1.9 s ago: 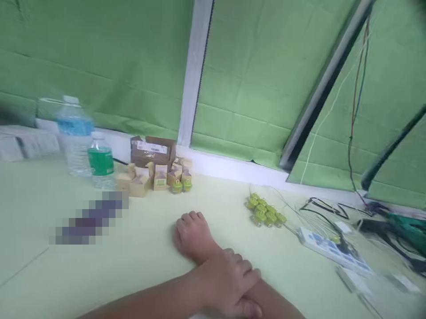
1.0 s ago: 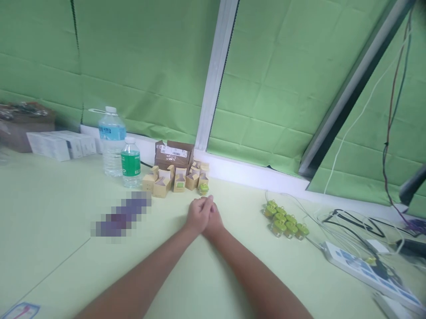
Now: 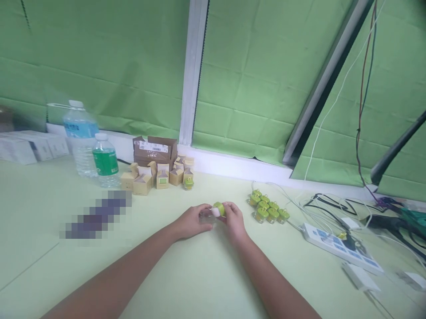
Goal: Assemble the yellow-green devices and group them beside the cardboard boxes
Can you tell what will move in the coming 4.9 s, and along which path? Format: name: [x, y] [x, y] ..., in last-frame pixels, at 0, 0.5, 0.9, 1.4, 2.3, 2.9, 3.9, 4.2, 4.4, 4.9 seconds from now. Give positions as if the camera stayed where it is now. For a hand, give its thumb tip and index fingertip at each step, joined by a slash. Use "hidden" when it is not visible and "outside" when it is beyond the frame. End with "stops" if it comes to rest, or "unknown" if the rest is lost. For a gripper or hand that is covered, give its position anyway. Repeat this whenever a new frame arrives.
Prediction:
yellow-green device housing: [219, 208] [218, 210] [213, 214] [215, 219] [209, 217] [204, 208] [212, 205] [211, 209] [210, 210] [208, 213]
clear plastic cover: [206, 216] [202, 209] [197, 201] stops
white cylindrical insert: [215, 213] [216, 216] [212, 220] [214, 221] [217, 222] [223, 211] hidden hidden hidden hidden
left hand: [212, 226]/[214, 211] [207, 211]/[210, 196] [205, 223]/[220, 212] [207, 226]/[225, 218] [211, 224]/[218, 215] [209, 216]/[209, 205] [207, 199]/[210, 201] [212, 209]/[214, 209] [213, 212]/[214, 212] [211, 215]/[211, 218]
right hand: [223, 203]/[222, 207] [217, 211]/[218, 208] [212, 217]/[210, 213] [209, 222]/[206, 219] [213, 218]/[211, 216] [220, 216]/[221, 208] [217, 209]/[217, 210] [216, 210]/[215, 210] [216, 212]/[215, 213] [211, 217]/[213, 218]

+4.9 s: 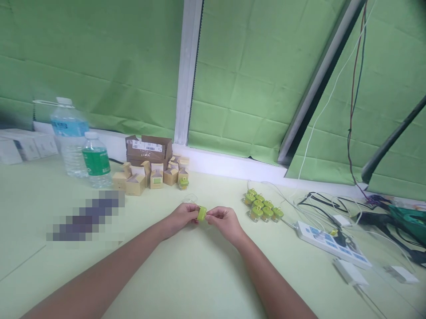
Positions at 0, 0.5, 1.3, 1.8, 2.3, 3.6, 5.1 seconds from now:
yellow-green device housing: [202, 214] [203, 213] [210, 213] [215, 218] [217, 216] [214, 216] [204, 221]
left hand: [205, 215]/[205, 218] [206, 214]/[205, 217] [207, 214]/[204, 219] [204, 209]/[202, 214] [193, 215]/[193, 215] [206, 216]/[206, 213] [211, 228]/[212, 222]
right hand: [205, 217]/[207, 218] [204, 214]/[208, 213] [204, 222]/[206, 210] [212, 216]/[209, 211] [212, 208]/[212, 209] [213, 206]/[210, 206] [209, 211]/[211, 214]

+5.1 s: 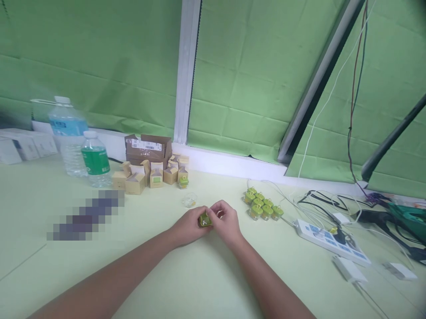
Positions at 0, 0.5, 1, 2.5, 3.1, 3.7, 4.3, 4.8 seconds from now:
right hand: [209, 210]/[211, 213] [209, 218]/[200, 217] [208, 219]/[203, 218] [213, 221]/[208, 230] [212, 222]/[205, 228] [208, 216]/[212, 211] [206, 219]/[208, 216] [207, 220]/[209, 216]

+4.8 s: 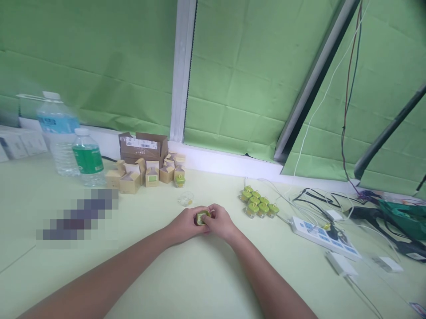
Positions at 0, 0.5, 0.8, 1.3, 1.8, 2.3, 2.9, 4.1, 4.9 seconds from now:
yellow-green device housing: [202, 218] [202, 218] [201, 216] [198, 210] [201, 215] [199, 212] [199, 208] stops
white cylindrical insert: hidden hidden hidden [214, 206] [205, 206] [206, 207] [207, 205] stops
left hand: [209, 229]/[213, 219] [210, 229]/[213, 216] [210, 223]/[211, 216] [206, 217]/[204, 209] [208, 223]/[207, 217] [209, 218]/[201, 219] [207, 211]/[207, 210] [204, 205]/[205, 204] [203, 203]/[204, 204]
right hand: [203, 218]/[205, 215] [202, 219]/[205, 216] [205, 209]/[205, 211] [212, 211]/[211, 202] [203, 207]/[203, 201] [204, 210]/[203, 202] [206, 209]/[204, 201] [206, 206]/[207, 201] [206, 206]/[207, 200]

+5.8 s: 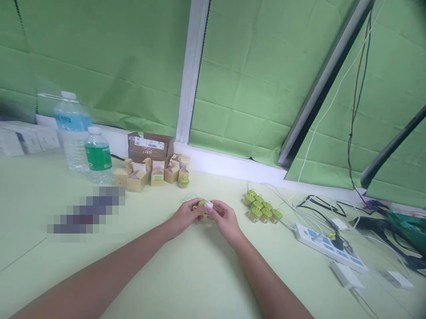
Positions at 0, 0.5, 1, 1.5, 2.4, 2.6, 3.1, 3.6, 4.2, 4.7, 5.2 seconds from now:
left hand: [208, 206]/[209, 207] [207, 204]/[208, 210] [204, 201]/[206, 211] [204, 202]/[206, 212] [204, 200]/[206, 210] [198, 203]/[202, 203] [192, 211]/[188, 210] [199, 212]/[202, 203] [209, 215]/[211, 204] [211, 216]/[213, 204] [211, 212]/[210, 202]
right hand: [209, 208]/[208, 204] [205, 211]/[206, 206] [203, 211]/[202, 208] [202, 211]/[201, 209] [204, 211]/[208, 207] [207, 209]/[210, 206] [210, 207]/[213, 205] [210, 208]/[213, 205] [215, 203]/[217, 202] [210, 207]/[210, 206] [220, 212]/[220, 215]

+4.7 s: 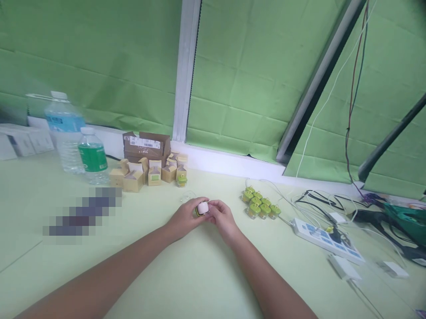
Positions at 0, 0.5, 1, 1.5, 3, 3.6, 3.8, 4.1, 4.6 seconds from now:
yellow-green device housing: [198, 211] [197, 207] [200, 204] [208, 207] [205, 215] stops
clear plastic cover: hidden hidden hidden [189, 198] [202, 222] stops
white cylindrical insert: [203, 207] [201, 203] [197, 199] hidden hidden hidden hidden hidden hidden
left hand: [209, 214]/[211, 202] [209, 210]/[208, 200] [204, 202]/[205, 201] [195, 201]/[192, 191] [202, 226]/[213, 210] stops
right hand: [208, 205]/[208, 204] [218, 210]/[218, 212] [205, 205]/[206, 208] [214, 199]/[213, 207] [210, 206]/[210, 211] [208, 209]/[208, 213] stops

